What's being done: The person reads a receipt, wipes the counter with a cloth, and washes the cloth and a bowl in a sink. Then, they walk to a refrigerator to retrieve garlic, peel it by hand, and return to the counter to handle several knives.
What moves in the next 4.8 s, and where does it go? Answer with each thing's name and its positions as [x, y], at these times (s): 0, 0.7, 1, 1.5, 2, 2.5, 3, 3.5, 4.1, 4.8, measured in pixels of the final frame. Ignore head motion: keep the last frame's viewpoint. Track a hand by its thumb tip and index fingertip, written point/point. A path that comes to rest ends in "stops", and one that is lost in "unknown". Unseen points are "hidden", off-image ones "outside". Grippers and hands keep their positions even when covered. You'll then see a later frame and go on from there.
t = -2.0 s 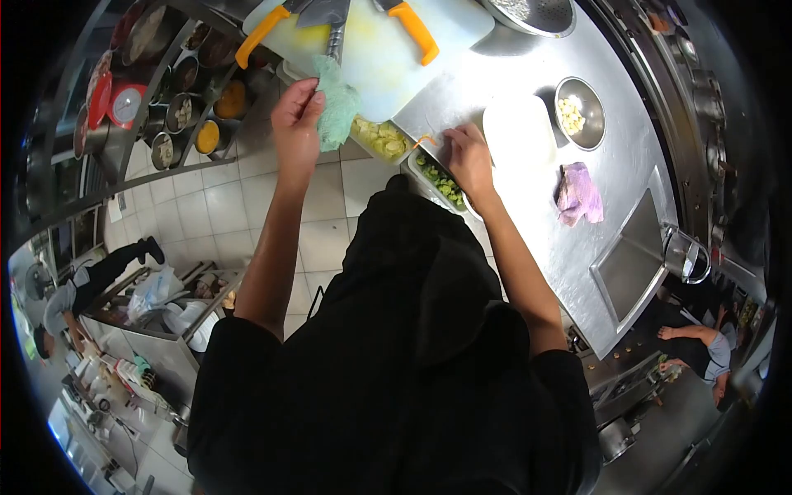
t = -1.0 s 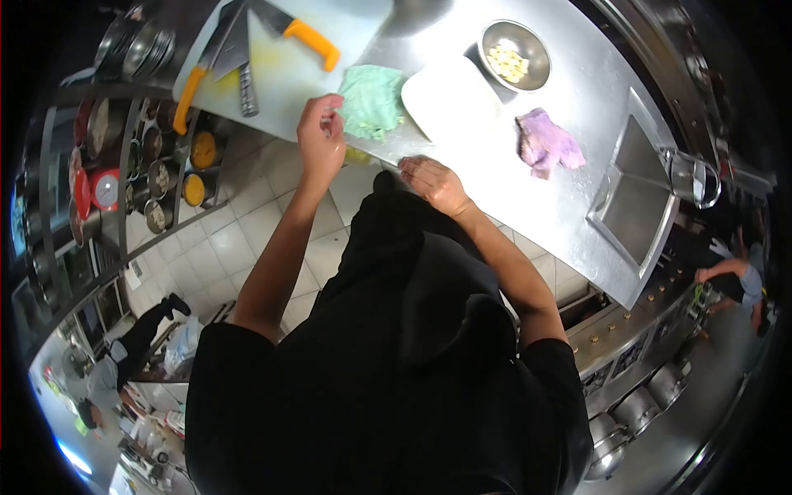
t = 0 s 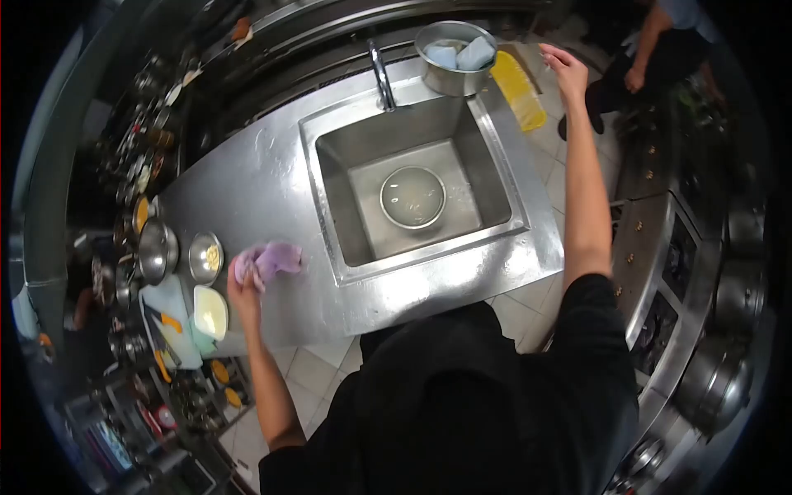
purple cloth: [269, 262] [413, 149] [395, 154] [379, 169] [427, 145] [438, 149] [414, 175] [410, 188] [411, 176] [399, 193]
left hand: [250, 271]/[246, 258] [415, 135]/[400, 137] [391, 134]/[379, 140] [386, 149]/[376, 150] [389, 166]/[389, 161] [389, 177]/[379, 172] [420, 162]/[426, 162] [396, 185]/[395, 185] [415, 165]/[411, 160] [392, 183]/[386, 185]
right hand: [548, 56]/[544, 48] [420, 128]/[410, 117] [404, 142]/[397, 136] [389, 145]/[384, 147] [443, 108]/[442, 113] [480, 95]/[478, 100] [422, 181]/[420, 175] [424, 175]/[421, 171] [434, 141]/[433, 151] [404, 165]/[399, 164]

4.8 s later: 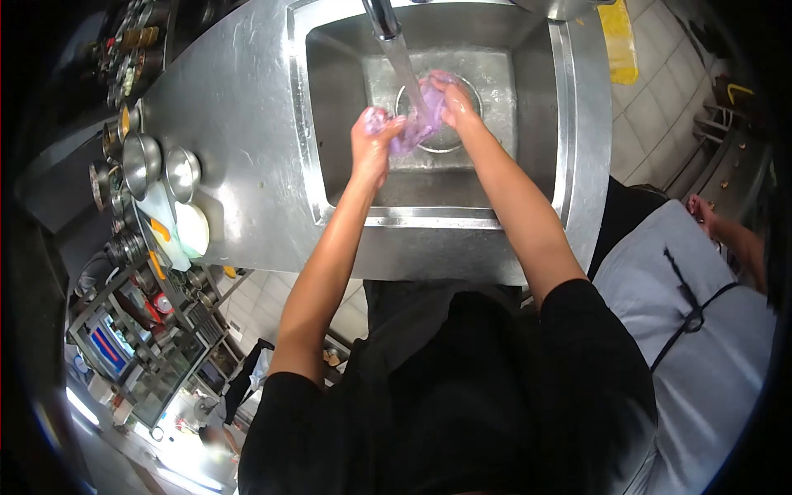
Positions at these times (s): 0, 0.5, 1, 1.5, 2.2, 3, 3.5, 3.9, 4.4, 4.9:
purple cloth: [416, 116] [437, 102] [450, 104] [423, 131] [454, 115] [413, 94] [432, 106] [456, 109] [438, 110] [437, 106]
left hand: [400, 117]/[392, 116] [440, 108]/[433, 89] [435, 96]/[438, 93] [457, 136]/[451, 131] [445, 98]/[445, 101] [430, 89]/[438, 89] [440, 98]/[432, 96] [444, 90]/[449, 93] [457, 93]/[444, 100] [424, 95]/[426, 94]
right hand: [434, 77]/[426, 73] [453, 78]/[453, 81] [453, 89]/[454, 78] [413, 175]/[419, 166] [452, 97]/[450, 98] [401, 149]/[395, 145] [438, 96]/[421, 102] [462, 101]/[470, 99] [414, 170]/[425, 164] [410, 3]/outside

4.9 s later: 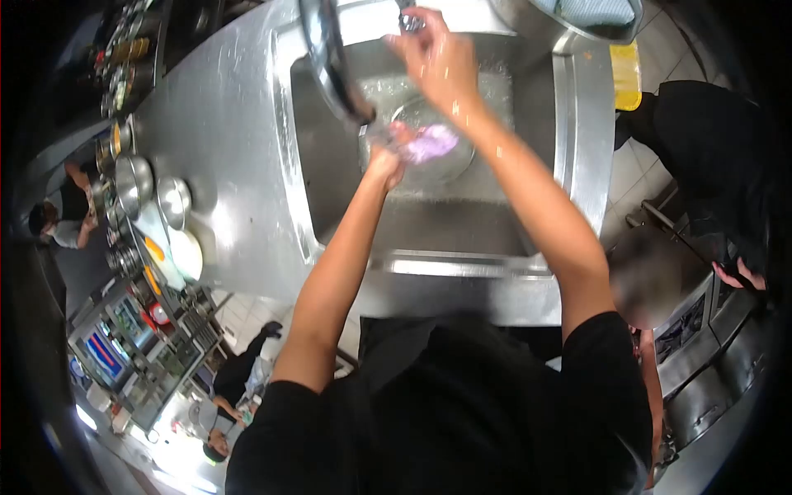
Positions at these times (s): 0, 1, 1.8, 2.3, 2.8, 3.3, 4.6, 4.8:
purple cloth: [428, 144] [373, 189] [340, 278] [324, 325] [212, 338] [201, 368] [145, 326] [148, 345]
chrome faucet handle: [411, 22] hidden hidden [220, 283] hidden hidden hidden hidden
left hand: [414, 132]/[416, 129] [376, 159]/[389, 164] [419, 203]/[399, 210] [309, 312]/[334, 287] [212, 353]/[206, 345] [222, 371]/[220, 352] [129, 329]/[125, 323] [152, 342]/[146, 340]
right hand: [398, 39]/[413, 25] [371, 202]/[367, 203] [352, 265]/[355, 262] [307, 328]/[310, 332] [219, 333]/[218, 327] [183, 387]/[171, 376] [136, 328]/[127, 315] [168, 362]/[158, 358]

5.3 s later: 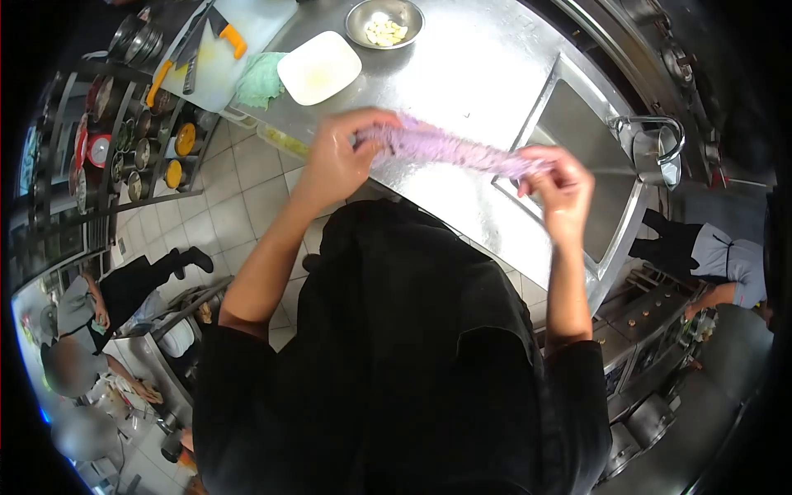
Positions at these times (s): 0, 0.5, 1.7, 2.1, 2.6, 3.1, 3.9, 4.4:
purple cloth: [445, 148] [425, 112] [544, 265] [434, 159] [543, 30] [467, 129] [403, 77] [408, 82]
small steel bowl: [385, 24] [385, 24] [385, 24] [385, 24] [385, 24] [386, 29] [307, 195] [510, 188]
peeled garlic cloves: [385, 31] [385, 31] [385, 31] [385, 31] [385, 31] [385, 35] [310, 196] [507, 190]
left hand: [376, 147]/[392, 127] [396, 57]/[401, 48] [316, 231]/[321, 206] [298, 222]/[300, 200] [390, 104]/[385, 94] [393, 55]/[391, 56] [312, 232]/[313, 223] [470, 213]/[470, 204]
right hand: [527, 172]/[523, 154] [491, 68]/[484, 66] [535, 263]/[547, 248] [414, 170]/[416, 138] [525, 22]/[531, 13] [466, 139]/[450, 114] [387, 84]/[378, 71] [609, 153]/[599, 145]

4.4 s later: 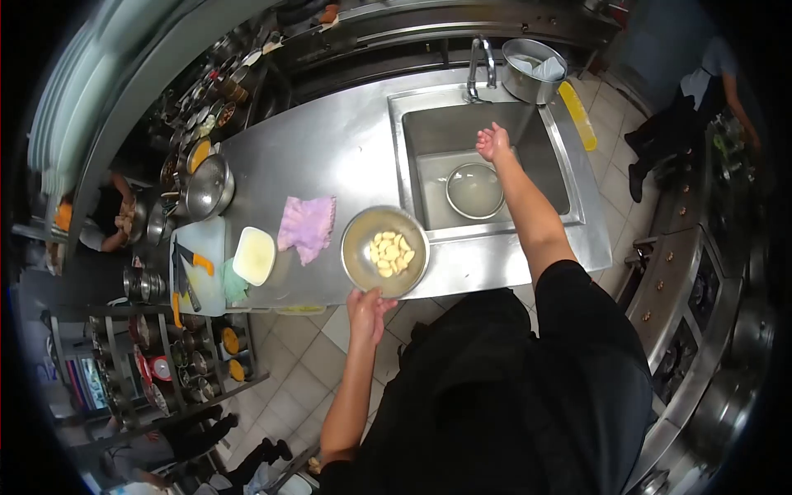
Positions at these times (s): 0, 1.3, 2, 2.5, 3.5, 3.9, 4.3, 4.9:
small steel bowl: [385, 251] [498, 159] [465, 143] [453, 120] [475, 171] [477, 185] [500, 174] [504, 168]
peeled garlic cloves: [390, 252] [492, 178] [456, 158] [422, 140] [473, 194] [492, 190] [508, 186] [551, 149]
left hand: [375, 289]/[375, 282] [483, 182]/[484, 177] [446, 171]/[443, 170] [432, 157]/[432, 158] [467, 207]/[466, 200] [459, 221]/[458, 215] [479, 197]/[478, 196] [478, 165]/[479, 157]
right hand: [492, 122]/[481, 124] [487, 177]/[481, 164] [427, 181]/[421, 170] [419, 147]/[413, 130] [467, 191]/[460, 178] [484, 223]/[482, 218] [499, 198]/[501, 196] [541, 133]/[544, 141]

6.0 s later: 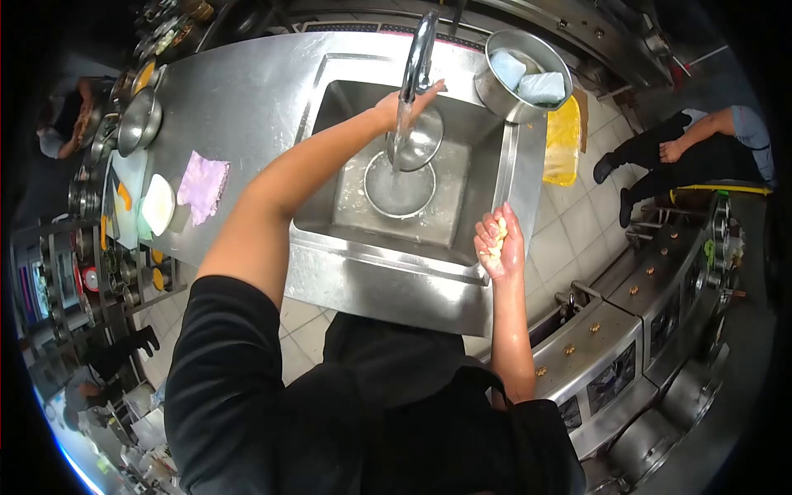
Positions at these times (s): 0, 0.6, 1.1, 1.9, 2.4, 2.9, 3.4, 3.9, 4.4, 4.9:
small steel bowl: [416, 139] [398, 187] [228, 283] [79, 231] [86, 202] stops
peeled garlic cloves: [497, 240] [492, 249] [503, 213] [135, 243] [107, 268] [112, 294] [117, 316] [122, 335] [106, 358] [106, 377]
left hand: [417, 111]/[441, 84] [393, 191]/[394, 191] [211, 309]/[208, 305] [77, 251]/[78, 249] [87, 253]/[92, 249] [82, 253]/[83, 256] [88, 285]/[90, 280] [113, 334]/[115, 337] [99, 358]/[99, 359] [105, 371]/[100, 368]
right hand: [507, 206]/[499, 218] [500, 215]/[498, 239] [511, 181]/[503, 203] [131, 226]/[129, 234] [104, 249]/[104, 259] [81, 260]/[83, 259] [79, 295]/[79, 292] [129, 329]/[129, 334] [104, 347]/[103, 351] [100, 377]/[101, 376]

